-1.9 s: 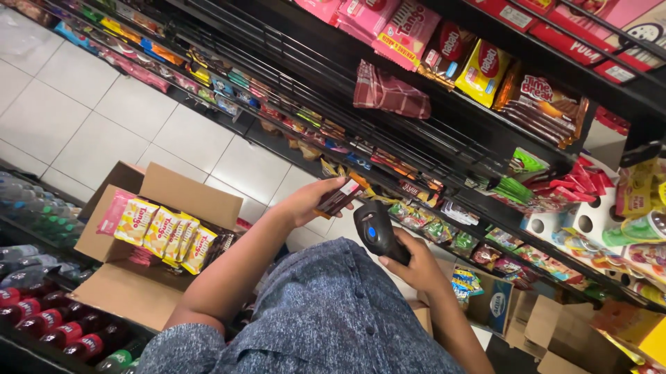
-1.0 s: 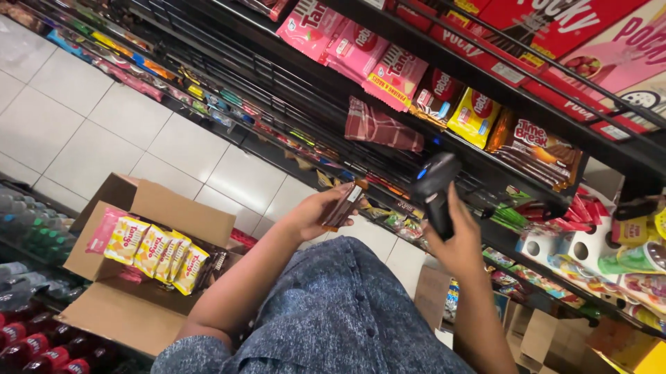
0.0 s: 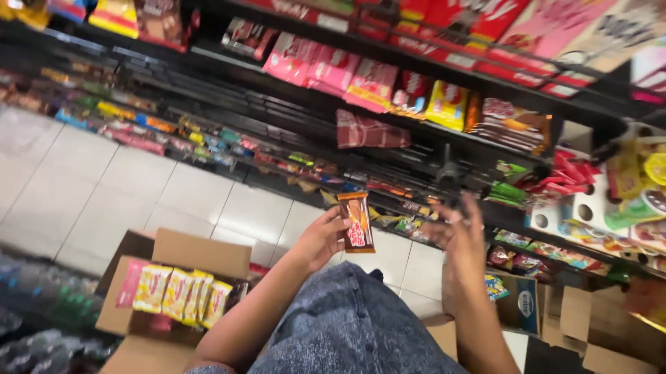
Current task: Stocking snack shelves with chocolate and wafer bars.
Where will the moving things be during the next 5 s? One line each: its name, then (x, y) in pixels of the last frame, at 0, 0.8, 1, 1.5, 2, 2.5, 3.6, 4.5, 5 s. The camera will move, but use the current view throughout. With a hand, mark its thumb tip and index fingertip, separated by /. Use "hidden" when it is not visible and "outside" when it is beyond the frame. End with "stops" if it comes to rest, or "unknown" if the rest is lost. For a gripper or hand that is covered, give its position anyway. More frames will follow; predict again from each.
brown Time Break wafer bar: (356, 222) (442, 189) (449, 182) (475, 109) (487, 80) (494, 66) (491, 80) (486, 82) (482, 78)
left hand: (349, 222)/(357, 209) (434, 222)/(436, 193) (443, 200)/(448, 180) (486, 159)/(499, 108) (489, 117)/(481, 98) (502, 98)/(495, 78) (522, 113)/(529, 89) (530, 114)/(529, 86) (526, 103)/(524, 80)
right hand: (450, 215)/(460, 198) (466, 222)/(471, 203) (499, 204)/(510, 176) (542, 158)/(540, 139) (557, 154)/(550, 126) (547, 168)/(534, 150) (542, 179)/(525, 169) (558, 177)/(540, 169) (560, 183)/(542, 174)

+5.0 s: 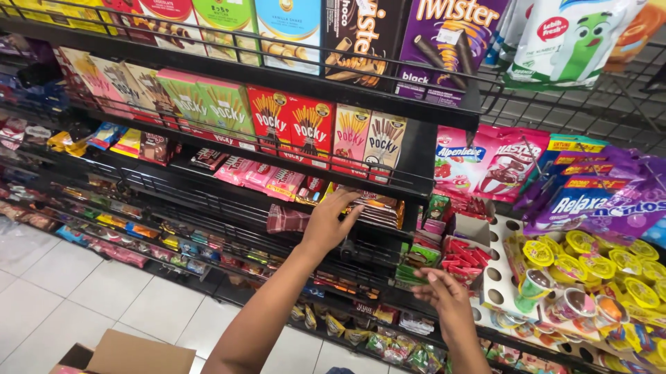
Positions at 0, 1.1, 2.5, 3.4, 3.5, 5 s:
brown Time Break wafer bar: (375, 203) (389, 225) stops
left hand: (362, 208)/(357, 195) (294, 332)/(296, 328) outside outside outside outside
right hand: (433, 275)/(423, 270) (397, 319)/(390, 316) outside outside outside outside

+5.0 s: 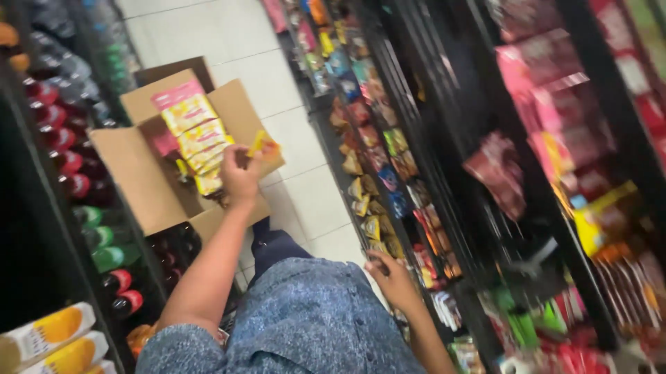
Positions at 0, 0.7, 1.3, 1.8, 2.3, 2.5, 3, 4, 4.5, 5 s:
black handheld barcode scanner: (484, 276) (484, 276) (484, 276) (484, 276) (484, 276) (484, 276) (484, 276) (484, 276) (555, 279) (512, 256)
maroon plaid cloth: (497, 171) (497, 171) (518, 171) (397, 222) (372, 281) (452, 265) (395, 246) (566, 167) stops
yellow Nabati wafer bar: (264, 149) (440, 267) (375, 215) (360, 233) (389, 230) (384, 229) (417, 204) (407, 200) (402, 221) (400, 198)
left hand: (259, 153)/(250, 152) (455, 255)/(465, 261) (381, 179)/(401, 202) (378, 202)/(395, 219) (393, 205)/(409, 220) (399, 213)/(404, 211) (397, 166)/(436, 198) (417, 170)/(435, 192) (414, 199)/(429, 214) (409, 177)/(423, 190)
right hand: (368, 265)/(370, 252) (442, 280)/(440, 273) (491, 191)/(530, 181) (412, 226)/(433, 218) (387, 289)/(391, 265) (461, 282)/(466, 269) (413, 259)/(414, 240) (509, 263)/(500, 263) (576, 284)/(596, 297) (486, 312)/(517, 306)

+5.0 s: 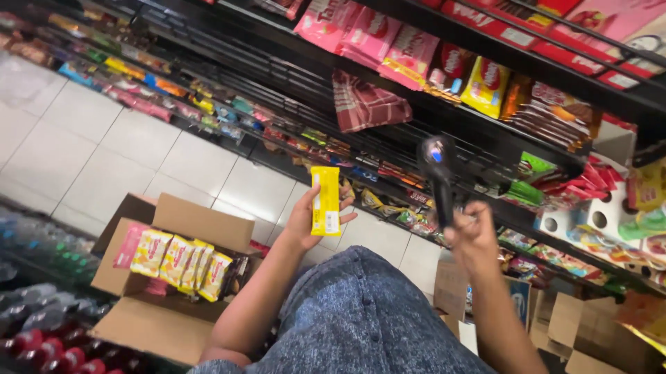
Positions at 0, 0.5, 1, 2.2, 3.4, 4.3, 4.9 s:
black handheld barcode scanner: (438, 171) (364, 249) (356, 257) (455, 153) (471, 152) stops
yellow Nabati wafer bar: (326, 202) (316, 194) (324, 197) (348, 205) (421, 192) (480, 85) (506, 79)
left hand: (317, 183)/(338, 181) (304, 176)/(331, 177) (316, 180)/(340, 184) (344, 208)/(345, 190) (407, 188)/(398, 125) (465, 104)/(462, 69) (484, 109)/(488, 91)
right hand: (444, 233)/(464, 208) (368, 272)/(369, 244) (361, 281)/(357, 253) (467, 133)/(474, 126) (431, 223)/(429, 213) (501, 195)/(495, 181) (497, 209)/(486, 199)

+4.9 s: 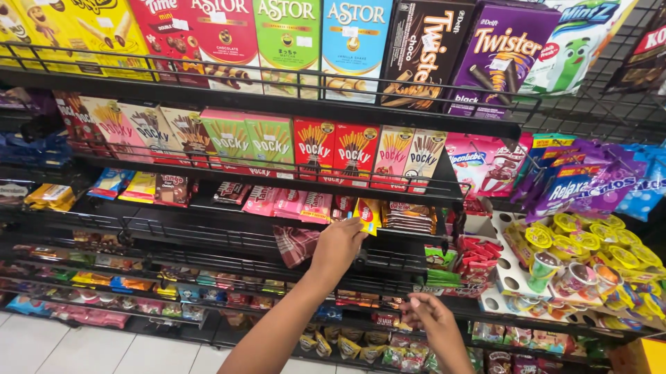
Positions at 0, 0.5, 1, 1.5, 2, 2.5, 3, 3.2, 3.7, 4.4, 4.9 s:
left hand: (365, 235)/(362, 225) (366, 226)/(363, 224) (369, 226)/(366, 220) (369, 231)/(368, 223) (366, 234)/(366, 229) (364, 232)/(362, 231) (365, 233)/(364, 231) (365, 232)/(364, 230) (365, 272)/(368, 267) outside outside
right hand: (416, 300)/(408, 298) (417, 303)/(408, 303) (419, 303)/(411, 304) (420, 305)/(412, 305) (422, 304)/(414, 306) (424, 304)/(415, 304) (424, 303)/(417, 305) (424, 303)/(416, 305) (415, 314)/(415, 319) (336, 366)/(339, 369) outside

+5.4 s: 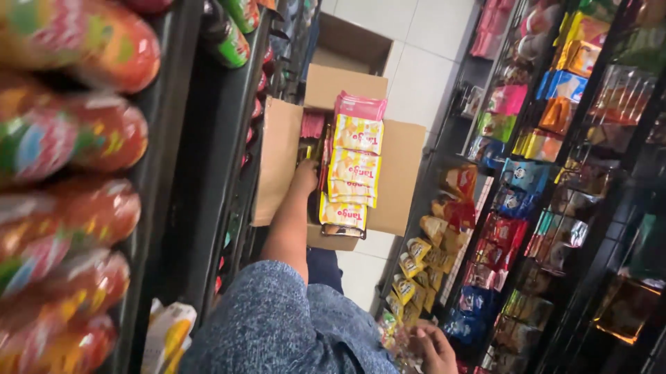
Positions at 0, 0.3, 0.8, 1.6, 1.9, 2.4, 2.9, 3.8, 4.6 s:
yellow Nabati wafer bar: hidden hidden hidden hidden hidden (313, 161) outside (477, 302) (500, 315)
left hand: (315, 167)/(318, 159) (318, 173)/(317, 157) (319, 158)/(322, 146) (320, 153)/(322, 154) (315, 154)/(317, 156) (326, 163)/(323, 161) outside (506, 296)/(495, 299) (531, 295)/(522, 330)
right hand: (421, 332)/(416, 327) (414, 340)/(409, 334) (409, 348)/(406, 343) (399, 330)/(397, 324) (395, 324)/(391, 317) (396, 343)/(394, 333) outside outside outside

